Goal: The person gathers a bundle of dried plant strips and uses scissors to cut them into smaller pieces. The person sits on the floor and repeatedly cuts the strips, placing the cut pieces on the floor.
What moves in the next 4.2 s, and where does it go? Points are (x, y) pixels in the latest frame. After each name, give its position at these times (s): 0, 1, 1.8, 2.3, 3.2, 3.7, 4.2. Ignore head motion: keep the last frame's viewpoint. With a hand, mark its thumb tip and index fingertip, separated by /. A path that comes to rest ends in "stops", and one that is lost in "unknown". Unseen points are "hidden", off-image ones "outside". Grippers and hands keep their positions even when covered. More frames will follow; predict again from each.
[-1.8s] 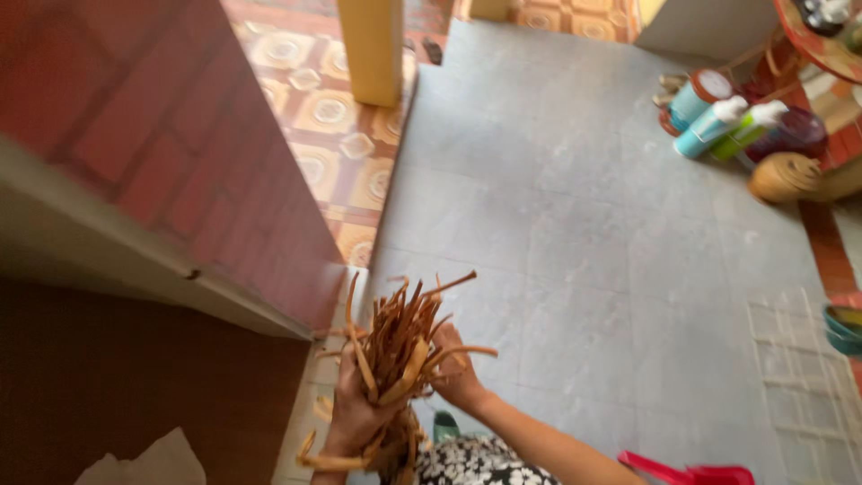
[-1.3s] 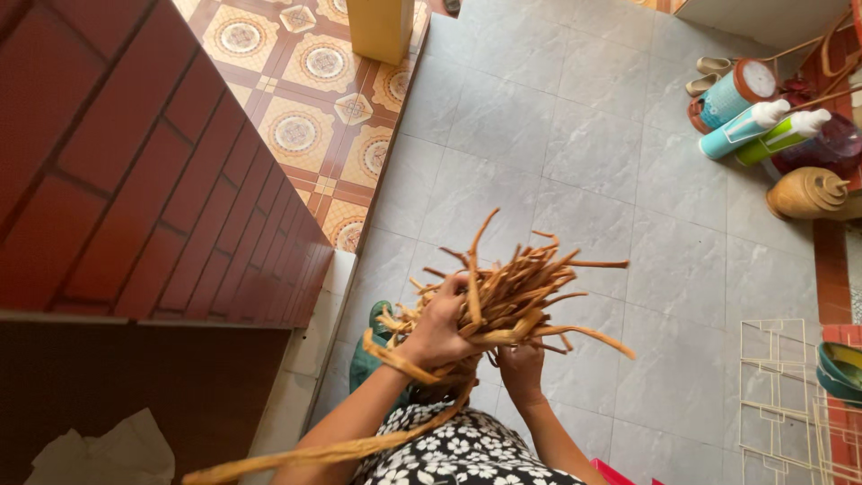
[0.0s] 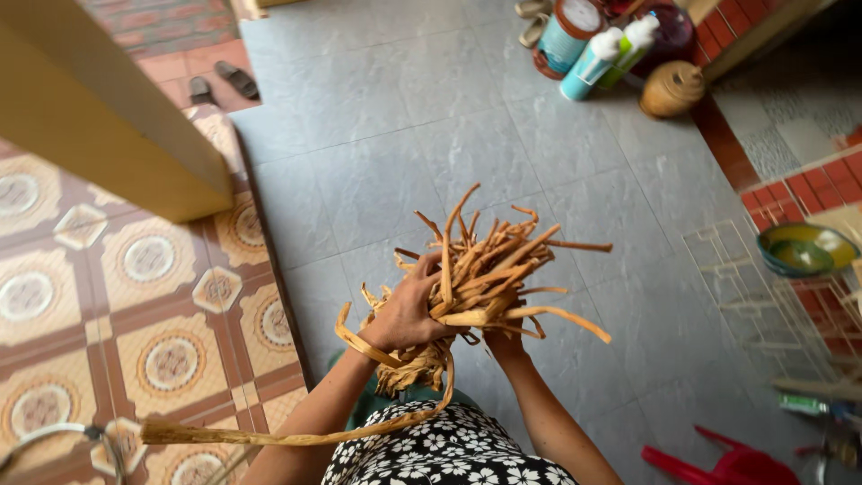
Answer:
grey-handled scissors: hidden (402, 285) (423, 295) (438, 277) (405, 288) (409, 290) (436, 308)
large bundle of dried plant strips: (458, 296) (365, 155) (382, 244) (375, 250) (411, 243) (422, 253) (423, 279)
tied fan-shaped bundle of dried strips: hidden (325, 162) (370, 211) stops
thin dried binding strip: hidden hidden hidden hidden (413, 249) (427, 249) (423, 275)
left hand: (465, 326)/(466, 273) (369, 173)/(377, 150) (395, 246)/(404, 243) (393, 270)/(405, 252) (408, 242)/(427, 235) (417, 250)/(435, 245) (416, 272)/(438, 271)
right hand: (473, 303)/(478, 291) (387, 288)/(391, 287) (412, 297)/(415, 298) (423, 281)/(429, 277) (392, 291)/(401, 290) (399, 294)/(409, 288) (421, 296)/(434, 299)

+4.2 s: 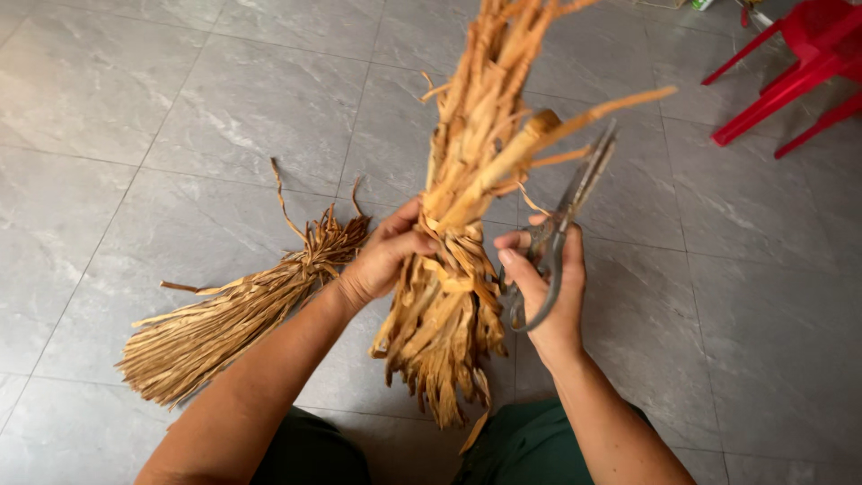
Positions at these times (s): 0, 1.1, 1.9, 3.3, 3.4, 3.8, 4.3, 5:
grey-handled scissors: (555, 229) (494, 231) (456, 256) (519, 230) (522, 234) (441, 263) (464, 267) (476, 243)
large bundle of dried plant strips: (455, 236) (437, 258) (419, 248) (404, 245) (402, 246) (414, 254) (418, 256) (433, 250)
thin dried binding strip: (447, 232) (437, 258) (425, 255) (487, 248) (482, 251) hidden hidden (441, 260)
left hand: (433, 243)/(452, 198) (424, 216)/(443, 210) (418, 212)/(435, 221) (404, 202)/(409, 207) (405, 203)/(409, 209) (442, 234)/(433, 233) (441, 237)/(438, 235) (448, 272)/(450, 245)
right hand: (503, 252)/(527, 224) (458, 252)/(481, 221) (433, 265)/(451, 235) (484, 246)/(498, 225) (491, 242)/(507, 219) (429, 273)/(446, 247) (439, 271)/(448, 247) (454, 258)/(464, 234)

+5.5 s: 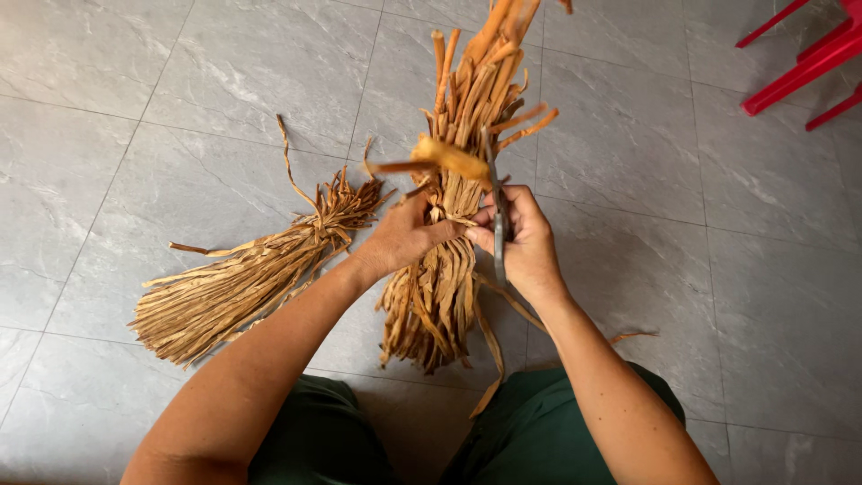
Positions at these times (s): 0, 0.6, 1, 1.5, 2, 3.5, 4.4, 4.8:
grey-handled scissors: (497, 209) (514, 199) (515, 210) (488, 212) (533, 192) (527, 191) (525, 222) (491, 231)
large bundle of dried plant strips: (451, 216) (452, 216) (452, 215) (451, 207) (451, 208) (431, 219) (425, 212) (429, 226)
thin dried binding strip: (463, 224) (466, 224) (466, 234) (470, 226) (475, 218) (471, 210) (475, 201) (449, 237)
left hand: (459, 229)/(451, 205) (465, 231)/(455, 204) (453, 231)/(447, 203) (471, 238)/(458, 187) (456, 223)/(436, 179) (449, 194)/(443, 171) (453, 199)/(447, 160) (464, 205)/(453, 173)
right hand: (471, 228)/(485, 201) (486, 230)/(491, 200) (489, 236)/(486, 212) (465, 234)/(478, 204) (489, 228)/(502, 200) (493, 210)/(507, 197) (492, 252)/(499, 232) (460, 238)/(479, 219)

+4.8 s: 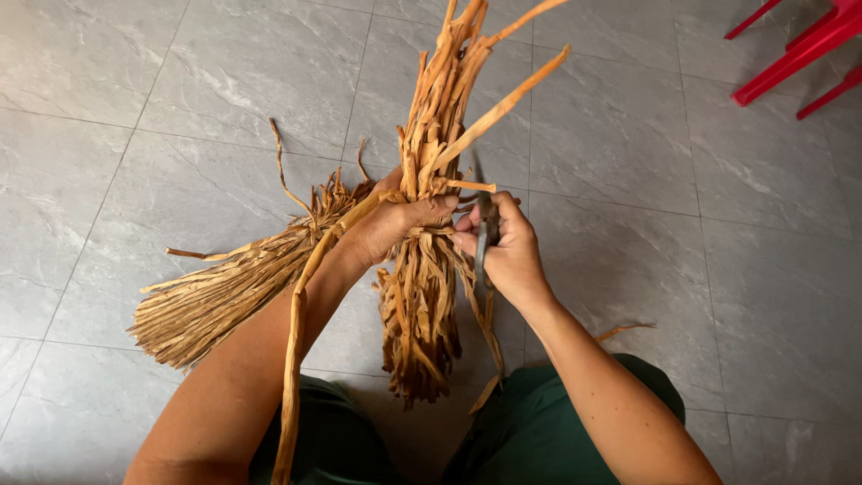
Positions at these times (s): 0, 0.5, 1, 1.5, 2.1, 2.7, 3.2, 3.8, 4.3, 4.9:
grey-handled scissors: (483, 226) (434, 262) (518, 213) (504, 189) (546, 221) (469, 249) (434, 263) (495, 223) (437, 267) (481, 249)
large bundle of dried plant strips: (422, 222) (393, 202) (418, 208) (438, 231) (418, 223) (427, 240) (414, 241) (420, 224) stops
thin dried binding strip: (442, 233) (457, 216) (474, 197) (469, 234) (489, 200) (439, 235) (431, 235) (420, 235) (406, 246) (417, 243)
left hand: (455, 200)/(445, 170) (424, 172)/(406, 155) (441, 191)/(441, 169) (419, 232)/(445, 196) (425, 165)/(438, 162) (450, 177)/(445, 166) (440, 192)/(436, 182) (440, 189)/(442, 169) (451, 203)/(453, 188) (423, 193)/(438, 183)
right hand: (453, 234)/(470, 214) (410, 286)/(423, 274) (474, 223)/(493, 216) (477, 211)/(493, 202) (517, 211)/(546, 202) (456, 240)/(464, 227) (434, 248)/(443, 239) (467, 235)/(479, 219) (445, 250)/(446, 245) (448, 265)/(457, 237)

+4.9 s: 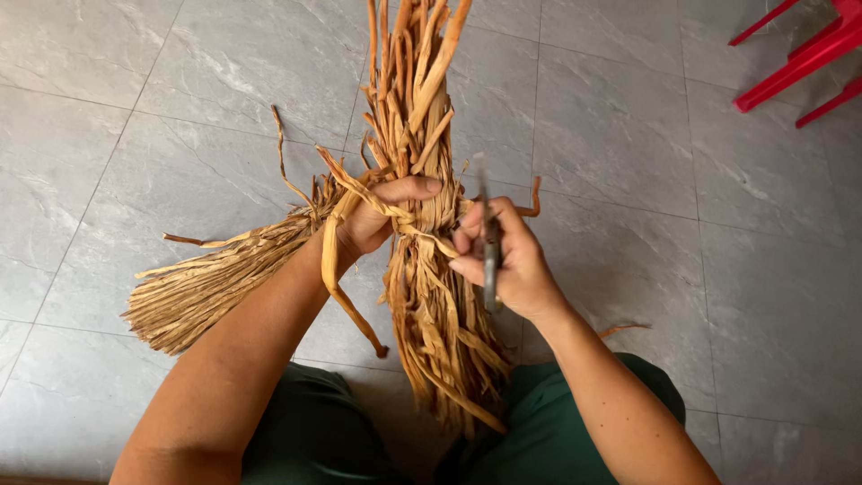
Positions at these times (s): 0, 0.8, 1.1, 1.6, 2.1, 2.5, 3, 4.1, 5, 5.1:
grey-handled scissors: (489, 242) (552, 201) (516, 206) (607, 181) (708, 191) (717, 204) (718, 217) (621, 203) (537, 247) (539, 248)
large bundle of dried plant strips: (424, 222) (393, 202) (384, 197) (381, 202) (360, 201) (359, 229) (285, 234) (350, 280) stops
thin dried binding strip: (424, 234) (464, 215) (452, 222) (496, 200) (613, 195) (641, 198) (651, 209) (589, 238) (478, 229) (478, 229)
left hand: (432, 184)/(445, 175) (375, 144)/(381, 124) (402, 175)/(401, 144) (363, 162)/(372, 136) (335, 167)/(355, 148) (339, 223)/(375, 197) (292, 185)/(295, 160) (319, 248)/(316, 248) stops
right hand: (455, 257)/(465, 230) (500, 237)/(509, 218) (478, 243)/(478, 217) (574, 191)/(582, 173) (675, 179)/(688, 174) (694, 183)/(699, 186) (691, 202)/(701, 203) (598, 219)/(612, 207) (529, 270)/(537, 245) (527, 272)/(537, 245)

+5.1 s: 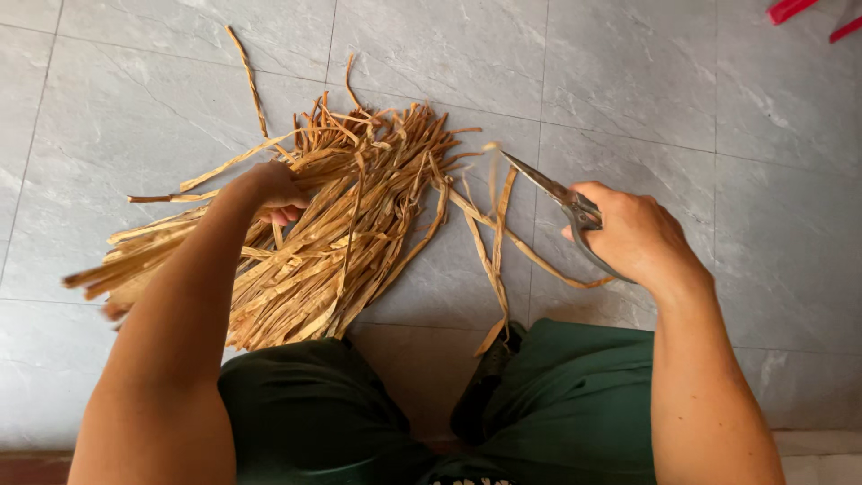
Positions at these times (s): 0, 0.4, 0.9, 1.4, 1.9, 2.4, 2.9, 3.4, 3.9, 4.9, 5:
grey-handled scissors: (571, 206) (588, 245) (523, 165) (474, 180) (565, 124) (586, 131) (624, 120) (562, 154) (520, 171) (610, 134) (612, 131)
handful of dried plant strips: (269, 199) (140, 229) (244, 112) (411, 73) (372, 5) (356, 13) (380, 23) (333, 17) (333, 20) (420, 24) (422, 25)
left hand: (304, 205)/(299, 202) (260, 208)/(256, 204) outside outside outside outside outside outside outside (466, 11)/outside (470, 20)/(454, 1)
right hand: (558, 235)/(568, 201) (569, 275)/(572, 231) (490, 169)/(486, 162) (453, 213)/(440, 149) (547, 100)/(532, 102) (566, 108)/(563, 106) (570, 121)/(589, 107) (528, 155)/(528, 135) (496, 168)/(485, 157) (623, 111)/(582, 95) (609, 105)/(582, 97)

